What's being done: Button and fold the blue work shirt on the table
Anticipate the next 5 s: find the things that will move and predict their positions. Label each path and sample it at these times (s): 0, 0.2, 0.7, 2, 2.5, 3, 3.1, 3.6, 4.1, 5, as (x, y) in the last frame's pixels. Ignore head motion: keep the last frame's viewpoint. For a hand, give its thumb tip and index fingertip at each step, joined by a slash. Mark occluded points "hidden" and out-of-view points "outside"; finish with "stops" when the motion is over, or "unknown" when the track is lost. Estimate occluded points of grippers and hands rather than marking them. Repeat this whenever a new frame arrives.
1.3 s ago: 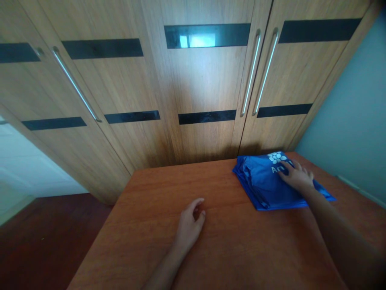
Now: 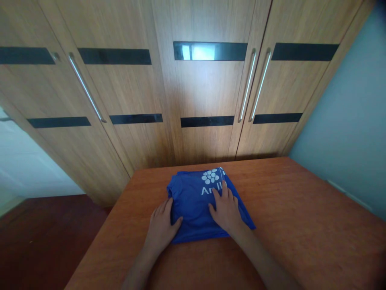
blue work shirt: (204, 205) (204, 205) (209, 202) (229, 203) (226, 206) (222, 218) (221, 219) (217, 206) (217, 212) (225, 203)
left hand: (179, 215)/(172, 199) (179, 214)/(173, 197) (183, 217)/(183, 195) (181, 212)/(183, 205) (177, 219)/(180, 206) (178, 218)/(186, 207) (181, 206)/(186, 201) (186, 159)/(185, 153) (186, 197)/(180, 181) (163, 180)/(159, 172)
right hand: (212, 204)/(213, 190) (211, 204)/(211, 190) (186, 200)/(189, 191) (296, 180)/(292, 177) (274, 214)/(257, 200) (277, 210)/(270, 206) (278, 201)/(270, 198) (245, 158)/(241, 149) (237, 194)/(233, 182) (270, 255)/(259, 251)

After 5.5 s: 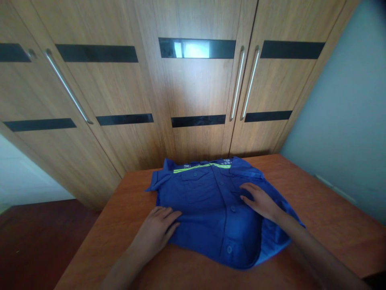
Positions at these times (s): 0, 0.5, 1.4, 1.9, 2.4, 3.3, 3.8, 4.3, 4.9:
blue work shirt: (214, 209) (214, 222) (217, 215) (204, 202) (198, 222) (200, 205) stops
left hand: (179, 224)/(184, 216) (179, 239)/(181, 235) (170, 202)/(170, 204) (146, 170)/(143, 179) (133, 206)/(131, 202) (183, 193)/(186, 192) (190, 241)/(200, 234) (195, 228)/(195, 233) (198, 225)/(198, 233)
right hand: (243, 196)/(239, 188) (250, 184)/(250, 182) (252, 185)/(251, 184) (250, 169)/(249, 169) (234, 184)/(232, 173) (192, 256)/(195, 232) (205, 229)/(198, 230) (202, 238)/(200, 245) (206, 228)/(200, 222)

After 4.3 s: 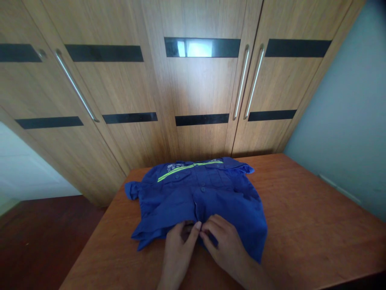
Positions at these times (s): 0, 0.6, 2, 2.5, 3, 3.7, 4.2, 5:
left hand: (199, 223)/(199, 228) (201, 220)/(202, 228) (202, 223)/(202, 236) (199, 218)/(198, 225) (196, 219)/(201, 225) (166, 234)/(167, 245) (209, 266)/(210, 272) (203, 216)/(213, 215)
right hand: (205, 232)/(204, 239) (210, 223)/(204, 217) (209, 216)/(202, 219) (206, 217)/(202, 219) (207, 216)/(202, 216) (244, 202)/(242, 205) (215, 219)/(207, 207) (215, 219)/(211, 220)

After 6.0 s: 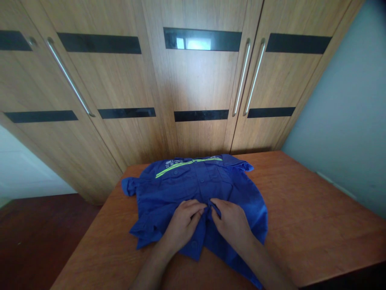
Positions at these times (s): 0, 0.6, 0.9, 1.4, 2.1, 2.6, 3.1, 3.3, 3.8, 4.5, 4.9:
blue work shirt: (204, 199) (204, 202) (204, 204) (205, 207) (205, 208) (207, 207) (206, 207) (206, 207) (204, 208) stops
left hand: (204, 210)/(213, 210) (204, 214)/(211, 219) (201, 210)/(209, 216) (188, 212)/(199, 206) (197, 205)/(203, 194) (214, 201)/(213, 194) (198, 199)/(209, 195) (198, 199)/(208, 198) (198, 198)/(207, 200) (189, 191)/(198, 189) (175, 190)/(177, 195)
right hand: (214, 208)/(208, 202) (216, 215)/(209, 213) (220, 211)/(213, 212) (251, 204)/(242, 199) (216, 195)/(210, 193) (217, 191)/(213, 191) (214, 198)/(210, 200) (213, 197)/(208, 198) (210, 197)/(207, 197) (219, 188)/(212, 184) (235, 189)/(231, 186)

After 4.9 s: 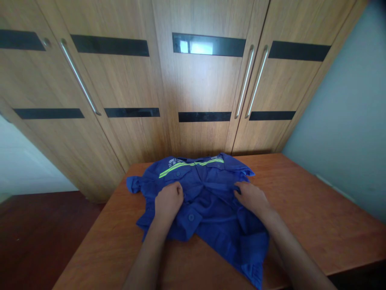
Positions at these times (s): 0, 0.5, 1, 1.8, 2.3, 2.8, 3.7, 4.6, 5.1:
left hand: (179, 188)/(181, 192) (199, 186)/(199, 179) (196, 184)/(203, 179) (195, 184)/(201, 179) (195, 186)/(203, 181) (198, 190)/(207, 185) (185, 191)/(191, 187) (196, 191)/(200, 188) (192, 192)/(199, 191)
right hand: (237, 188)/(233, 186) (208, 182)/(202, 177) (206, 180)/(201, 178) (204, 183)/(202, 179) (206, 186)/(201, 185) (206, 181)/(202, 177) (221, 192)/(213, 187) (204, 189)/(200, 189) (203, 190)/(196, 185)

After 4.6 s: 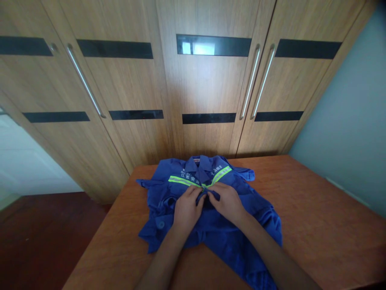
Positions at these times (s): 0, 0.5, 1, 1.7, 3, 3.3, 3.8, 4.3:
left hand: (202, 196)/(205, 192) (198, 196)/(205, 196) (199, 197)/(204, 194) (201, 195)/(203, 192) (200, 196)/(205, 194) (199, 196)/(206, 192) (200, 195)/(207, 191) (143, 187)/(145, 183)
right hand: (210, 193)/(206, 193) (209, 194)/(202, 189) (211, 193)/(204, 191) (209, 191)/(207, 190) (210, 191)/(204, 189) (210, 190)/(203, 190) (211, 184)/(207, 186) (271, 167)/(270, 161)

